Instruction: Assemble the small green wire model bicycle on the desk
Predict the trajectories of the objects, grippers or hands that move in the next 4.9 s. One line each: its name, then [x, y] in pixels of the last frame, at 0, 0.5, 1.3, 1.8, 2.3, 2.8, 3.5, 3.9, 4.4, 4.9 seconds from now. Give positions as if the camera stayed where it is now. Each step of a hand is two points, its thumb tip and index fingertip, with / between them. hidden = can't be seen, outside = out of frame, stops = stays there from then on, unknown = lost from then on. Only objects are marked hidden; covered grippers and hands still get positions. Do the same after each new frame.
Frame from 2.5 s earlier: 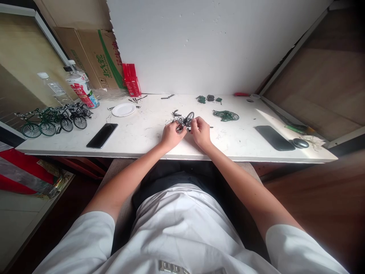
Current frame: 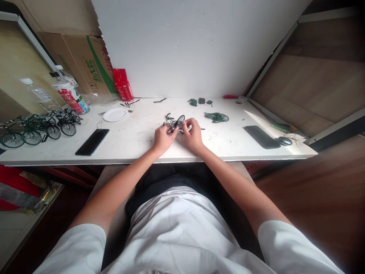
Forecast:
left hand: [178, 128]/[173, 133] [178, 128]/[173, 133] [178, 127]/[174, 129] [175, 126]/[177, 120] [174, 127]/[178, 120] [175, 126]/[177, 121] [178, 126]/[176, 122] [177, 125]/[176, 121] stops

